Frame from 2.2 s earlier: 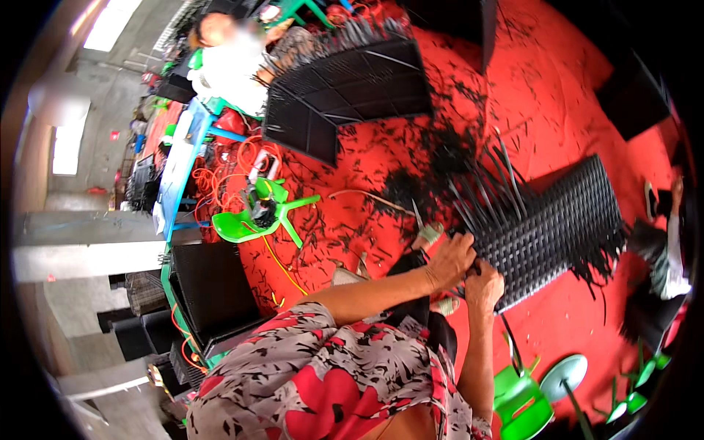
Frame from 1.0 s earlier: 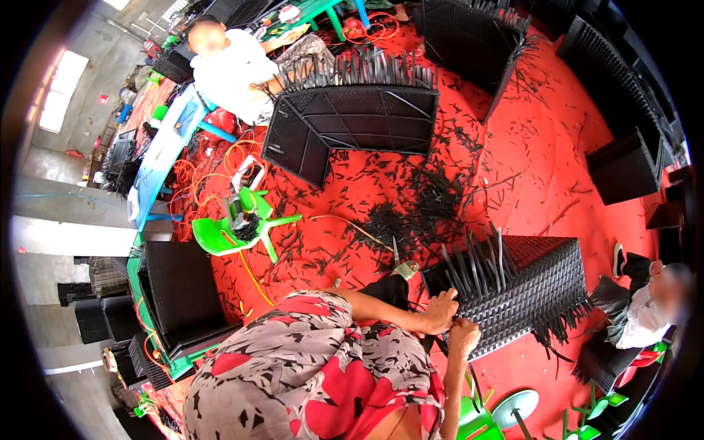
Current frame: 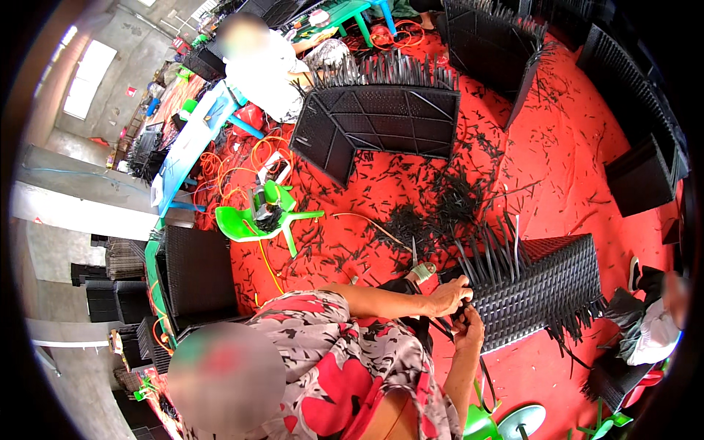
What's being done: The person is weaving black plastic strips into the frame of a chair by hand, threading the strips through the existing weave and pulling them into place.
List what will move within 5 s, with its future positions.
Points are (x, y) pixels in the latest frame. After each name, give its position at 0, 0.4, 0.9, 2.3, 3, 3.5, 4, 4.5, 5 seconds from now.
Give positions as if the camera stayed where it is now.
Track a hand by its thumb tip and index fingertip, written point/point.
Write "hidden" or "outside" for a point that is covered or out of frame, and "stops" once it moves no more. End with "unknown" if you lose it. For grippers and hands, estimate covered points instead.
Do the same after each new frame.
black plastic strip: (462, 307) (465, 314) (461, 286) (464, 307) (422, 256) (449, 294) (433, 228) hidden hidden
black plastic strip: hidden hidden hidden hidden hidden hidden (446, 360) (447, 357) (459, 391)
left hand: (458, 305)/(463, 301) (461, 309)/(459, 305) (463, 265)/(462, 263) (463, 296)/(463, 296) (400, 222)/(399, 225) (454, 281)/(451, 281) (431, 198)/(434, 199) (448, 300)/(460, 289) (451, 307)/(466, 299)
right hand: (468, 311)/(467, 305) (465, 311)/(461, 315) (463, 300)/(465, 292) (467, 317)/(468, 313) (475, 354)/(491, 340) (458, 360)/(482, 360) (439, 372)/(440, 374) (434, 374)/(433, 377) (465, 349)/(471, 344)

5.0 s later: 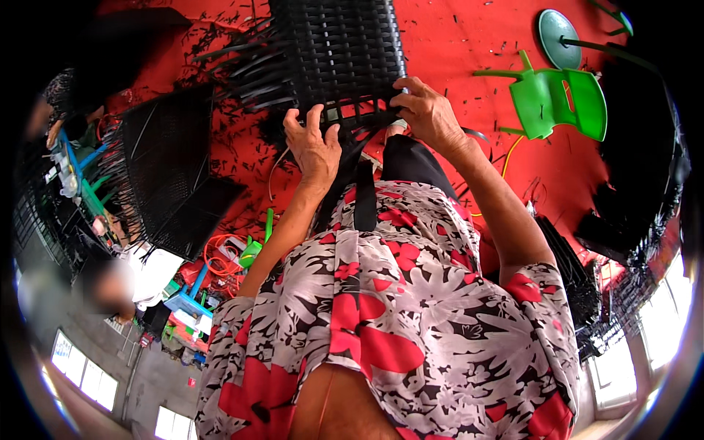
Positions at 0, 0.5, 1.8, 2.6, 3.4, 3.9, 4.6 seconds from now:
black plastic strip: (468, 132) (371, 152) (389, 110) (397, 125) (390, 107) (358, 104) (340, 109)
left hand: (336, 123)/(324, 105) (352, 175)/(350, 172) (349, 122)/(351, 111) (353, 117)/(349, 116) (352, 111)/(355, 113) (331, 110)/(328, 107) (329, 122)/(327, 117)
right hand: (404, 109)/(396, 100) (381, 151)/(375, 137) (404, 122)/(406, 120) (382, 109)/(373, 104) (405, 112)/(401, 105) (383, 104)/(376, 94) (353, 113)/(357, 111)

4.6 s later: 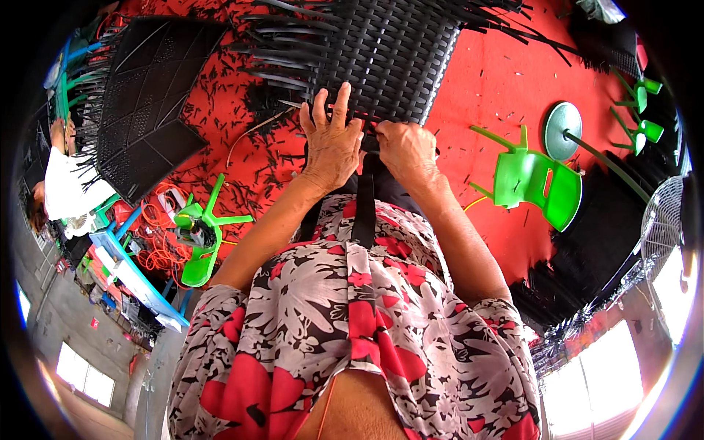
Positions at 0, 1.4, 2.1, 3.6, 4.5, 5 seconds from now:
black plastic strip: (371, 126) (345, 130) (348, 122) (349, 128) (333, 123) (323, 119)
left hand: (356, 134)/(356, 128) (332, 137)/(332, 121) (345, 129)/(345, 121) (330, 122)/(328, 119) (304, 107)/(306, 108) (304, 100)/(304, 99)
right hand: (381, 136)/(384, 135) (360, 134)/(362, 133) (355, 125)/(351, 117) (360, 140)/(358, 122) (361, 142)/(358, 125) (368, 142)/(403, 101)

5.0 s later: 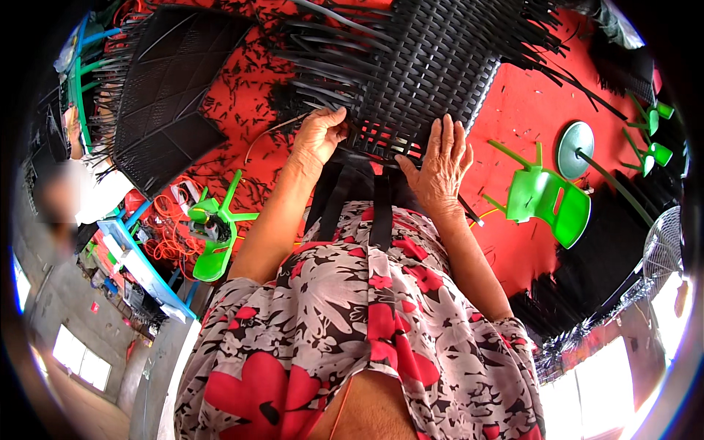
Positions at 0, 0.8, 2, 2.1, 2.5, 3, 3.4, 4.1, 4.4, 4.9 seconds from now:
black plastic strip: hidden hidden (442, 180) (437, 185) (433, 161) (374, 150) (408, 127) (416, 157) (410, 156) (382, 151)
left hand: (340, 109)/(339, 108) (339, 112)/(339, 114) (354, 129)/(345, 121) (386, 143)/(386, 129) (403, 155)/(408, 149) (349, 165)/(345, 158) (400, 132)/(396, 125) (394, 149)/(391, 142) (399, 146)/(394, 143) (377, 158)/(379, 155)
right hand: (401, 158)/(439, 121) (448, 165)/(451, 159) (451, 174)/(447, 176) (444, 185)/(439, 186) (465, 176)/(466, 165) (405, 152)/(401, 153) (436, 147)/(426, 158) (439, 174)/(441, 172) (425, 168)/(426, 167) (389, 167)/(388, 155)

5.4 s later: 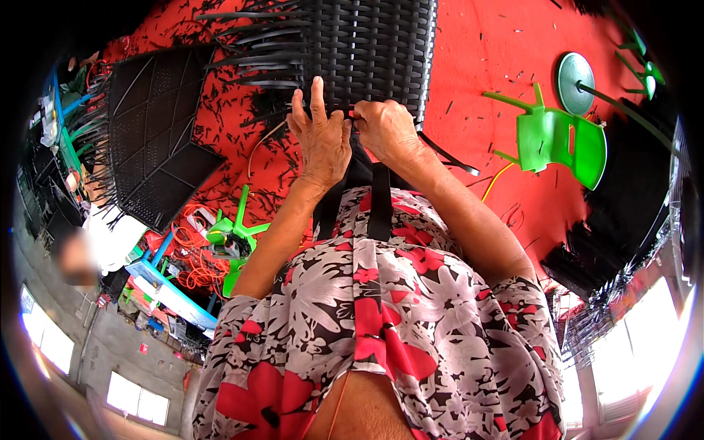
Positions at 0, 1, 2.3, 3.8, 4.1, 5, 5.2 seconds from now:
black woven chair frame: (368, 53) (368, 53) (368, 53) (368, 53) (368, 53) (360, 19) (365, 14)
black plastic strip: (350, 117) (331, 121) (326, 122) (312, 115) (317, 115) (296, 114) (328, 116)
left hand: (344, 121)/(341, 116) (324, 127)/(323, 115) (324, 130)/(325, 118) (331, 127)/(333, 112) (332, 124)/(333, 114) (326, 122)/(319, 122) (358, 120)/(338, 116)
right hand: (361, 123)/(364, 118) (359, 126)/(361, 122) (336, 130)/(331, 129) (350, 124)/(343, 119) (352, 122)/(348, 116) (414, 100)/(411, 87) (426, 98)/(424, 89)

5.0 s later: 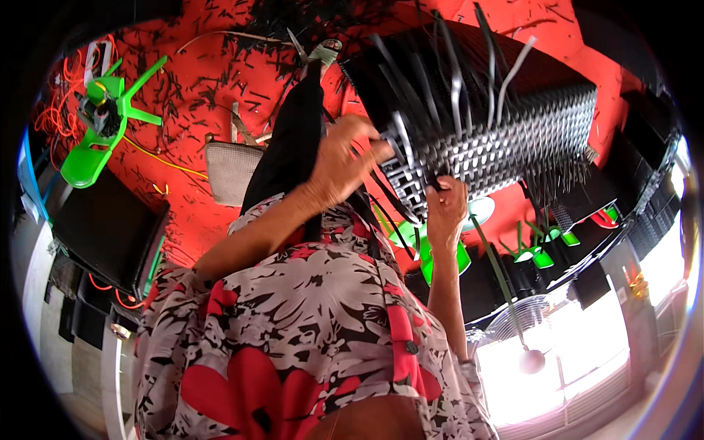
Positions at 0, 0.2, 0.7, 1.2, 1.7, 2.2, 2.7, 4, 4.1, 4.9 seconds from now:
black woven chair frame: (495, 143) (496, 138) (490, 152) (463, 170) stops
black plastic strip: (398, 134) (411, 167) (393, 129) (407, 137) stops
black plastic strip: hidden hidden hidden (397, 215) (405, 209) (379, 244) (426, 223) (409, 210) stops
left hand: (382, 146)/(375, 137) (406, 178)/(403, 162) (385, 113)/(388, 121) (395, 209)/(401, 208) (393, 210)/(388, 205) (330, 231)/(322, 225) (398, 201)/(403, 198) (370, 202)/(374, 192) (364, 203)/(365, 192) (393, 187)/(404, 182)
right hand: (430, 189)/(438, 180) (433, 192)/(440, 187) (445, 183)/(443, 177) (396, 225)/(392, 221) (399, 236)/(395, 233) (412, 267)/(413, 260) (424, 270)/(427, 262) (425, 245)/(426, 239) (428, 245)/(429, 240) (414, 221)/(408, 230)

